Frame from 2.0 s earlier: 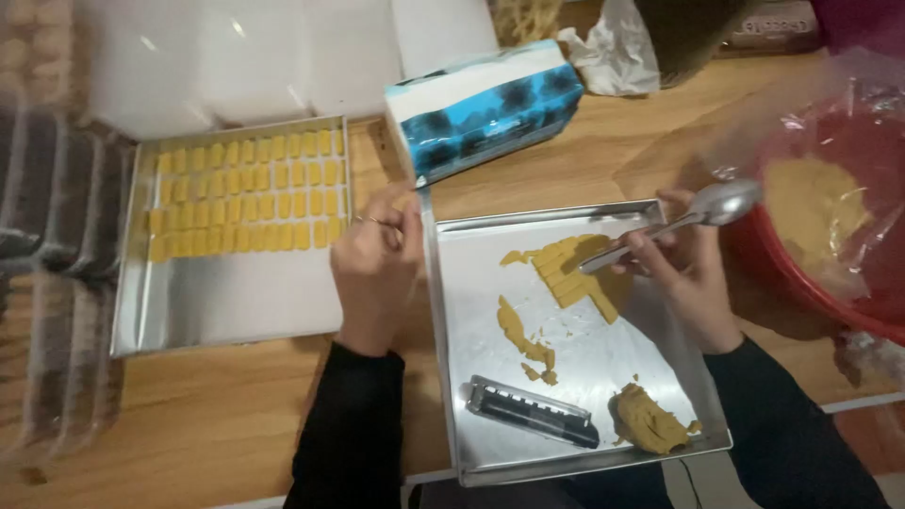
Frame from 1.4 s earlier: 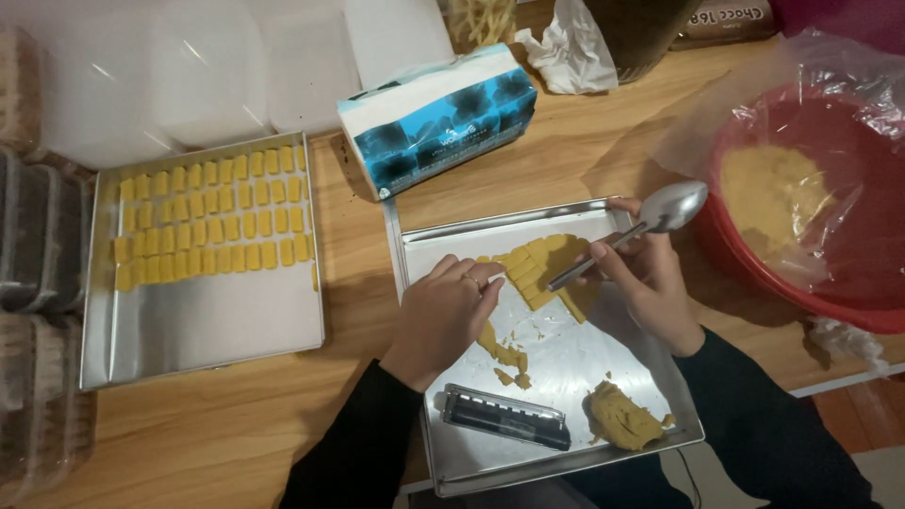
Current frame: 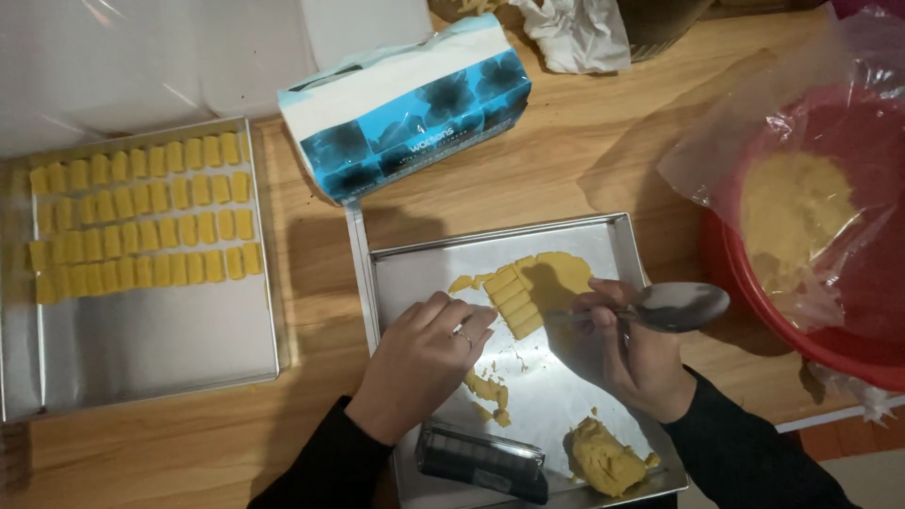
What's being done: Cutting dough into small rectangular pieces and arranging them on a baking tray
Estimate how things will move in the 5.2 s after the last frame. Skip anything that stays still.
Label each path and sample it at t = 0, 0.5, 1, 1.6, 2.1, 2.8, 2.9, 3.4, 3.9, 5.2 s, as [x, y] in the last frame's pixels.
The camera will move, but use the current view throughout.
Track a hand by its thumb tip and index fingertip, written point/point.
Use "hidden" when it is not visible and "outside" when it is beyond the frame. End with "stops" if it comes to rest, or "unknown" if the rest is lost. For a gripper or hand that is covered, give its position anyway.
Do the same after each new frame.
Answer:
metal spoon: [639, 311] [634, 309] [631, 311] [625, 314] [615, 316] [622, 308] [621, 306] [629, 287] [628, 282] [620, 277]
right hand: [601, 315]/[588, 292] [600, 314]/[588, 283] [597, 313]/[587, 285] [590, 318]/[586, 285] [580, 321]/[577, 300] [586, 316]/[575, 301] [585, 310]/[574, 303] [594, 293]/[575, 297] [599, 290]/[585, 286] [588, 285]/[567, 296]

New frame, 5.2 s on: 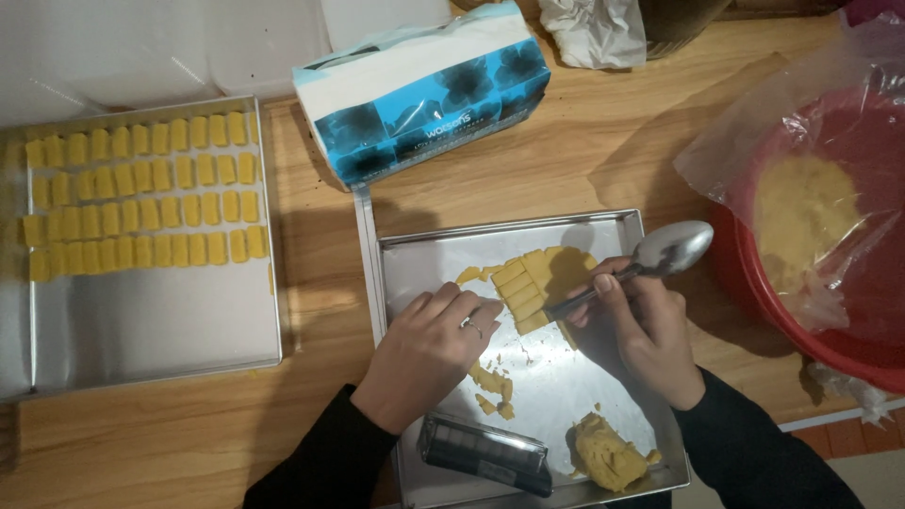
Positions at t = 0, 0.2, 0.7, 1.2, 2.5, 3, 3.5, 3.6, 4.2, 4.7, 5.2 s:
metal spoon: [631, 271] [626, 271] [625, 275] [617, 280] [604, 299] [600, 297] [612, 281] [607, 285] [599, 297] [591, 308] [589, 310]
small rectangular dough piece: [532, 322] [531, 322] [530, 323] [525, 326] [499, 322] [501, 332] [511, 305] [508, 309] [503, 330] [497, 338] [495, 339]
left hand: [495, 314]/[491, 313] [494, 314]/[493, 309] [493, 317]/[493, 310] [501, 324]/[499, 309] [505, 327]/[505, 303] [517, 341]/[512, 293] [507, 334]/[484, 298] [505, 332]/[491, 299] [519, 353]/[509, 301] [512, 344]/[510, 318] [509, 342]/[500, 329]
right hand: [599, 278]/[576, 289] [594, 284]/[575, 291] [591, 288]/[577, 285] [581, 296]/[567, 293] [622, 297]/[559, 291] [625, 293]/[553, 292] [641, 274]/[576, 265] [635, 278]/[572, 269] [620, 291]/[556, 288] [607, 306]/[545, 305] [601, 315]/[542, 312]

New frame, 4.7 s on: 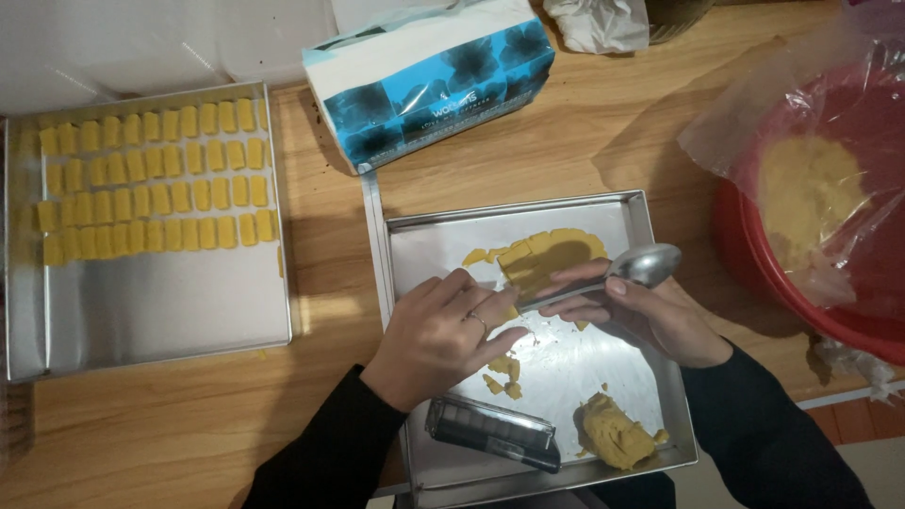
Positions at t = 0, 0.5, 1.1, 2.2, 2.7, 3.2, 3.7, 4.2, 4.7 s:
metal spoon: [597, 284] [594, 286] [595, 283] [592, 286] [595, 284] [599, 280] [603, 274] stops
left hand: [519, 320]/[516, 294] [515, 319]/[506, 305] [511, 313]/[513, 299] [516, 308]/[508, 287] [510, 307]/[503, 280] [514, 317]/[506, 279] [511, 317]/[519, 275] [518, 315]/[517, 276] [517, 310]/[524, 285]
right hand: [612, 280]/[551, 283] [606, 289]/[547, 291] [609, 274]/[548, 280] [615, 279]/[551, 281] [625, 277]/[555, 278] [627, 273]/[559, 275] [628, 263]/[565, 268] [640, 252]/[579, 254] [632, 263]/[568, 263]

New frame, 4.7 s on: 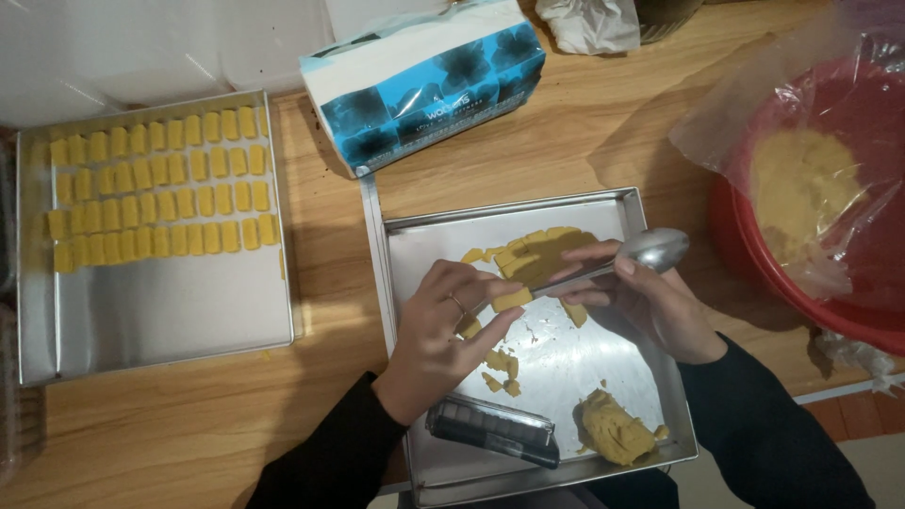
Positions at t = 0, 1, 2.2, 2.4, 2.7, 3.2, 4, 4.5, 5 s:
metal spoon: [605, 269] [600, 273] [615, 260] [615, 260] [606, 267] [611, 259] [608, 254] [621, 234] [626, 222]
small rectangular dough piece: [511, 298] [508, 308] [522, 291] [522, 291] [513, 298] [505, 299] [260, 236] [247, 266] [258, 272]
left hand: [513, 306]/[518, 281] [519, 318]/[528, 290] [520, 306]/[508, 280] [518, 309]/[510, 273] [521, 314]/[514, 269] [517, 306]/[522, 278] [279, 242]/[286, 210] [257, 254]/[254, 256] [266, 251]/[256, 253]
right hand: [626, 258]/[565, 260] [617, 267]/[556, 265] [647, 249]/[581, 250] [644, 248]/[578, 248] [631, 259]/[565, 257] [644, 245]/[580, 246] [637, 235]/[592, 237] [655, 217]/[612, 213] [664, 199]/[620, 202]

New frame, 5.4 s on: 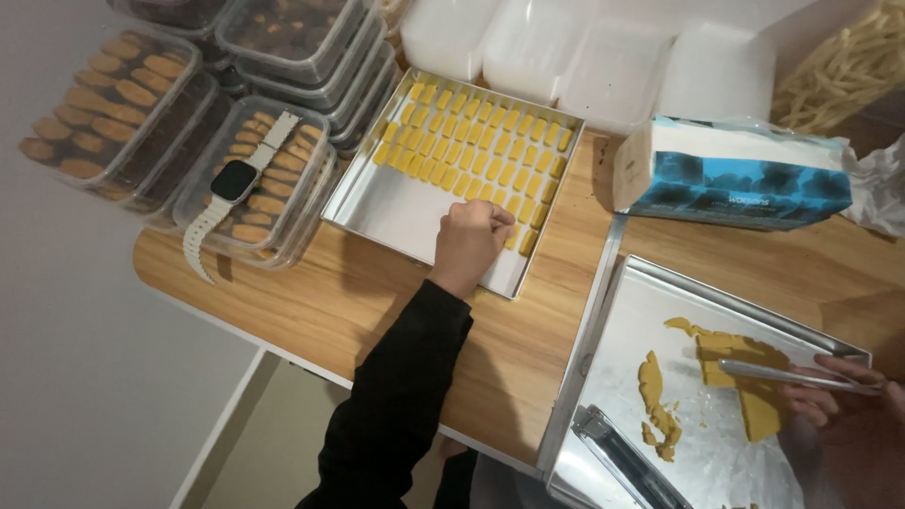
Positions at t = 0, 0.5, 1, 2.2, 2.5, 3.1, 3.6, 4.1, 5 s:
metal spoon: [823, 383] [833, 386] [882, 386] outside outside outside outside outside [888, 382]
left hand: [510, 229]/[510, 225] [516, 229]/[517, 227] [510, 228]/[508, 227] [715, 348]/[715, 333] [717, 352]/[721, 339] [717, 352]/[731, 345] [679, 336]/[706, 327] [670, 341]/[694, 334] [660, 345]/[697, 332]
right hand: [883, 382]/[822, 361] [892, 389]/[825, 362] [881, 390]/[871, 363] outside outside outside [850, 356]/[868, 338] [862, 361]/[841, 353] [841, 363]/[821, 349]

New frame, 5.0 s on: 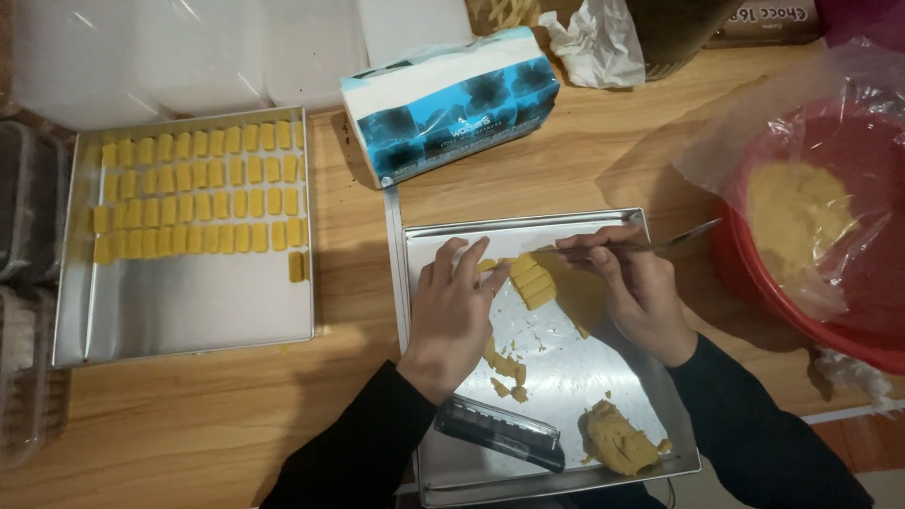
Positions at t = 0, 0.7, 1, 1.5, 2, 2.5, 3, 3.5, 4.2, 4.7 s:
metal spoon: [639, 247] [578, 228] [577, 227] [584, 226] [584, 229] [589, 227] [616, 215] [624, 209] [642, 249] [584, 291]
left hand: [479, 297]/[505, 266] [475, 296]/[502, 260] [475, 300]/[503, 263] [474, 300]/[501, 260] [475, 299]/[500, 259] [479, 298]/[500, 258] [476, 294]/[491, 254] [491, 285]/[495, 263] [497, 292]/[505, 268] [470, 283]/[492, 246]
right hand: [601, 249]/[585, 242] [555, 239]/[542, 234] [553, 240]/[540, 234] [559, 236]/[548, 230] [557, 233]/[549, 227] [562, 233]/[551, 228] [580, 220]/[574, 217] [596, 212]/[579, 221] [615, 250]/[610, 240] [544, 267]/[538, 256]

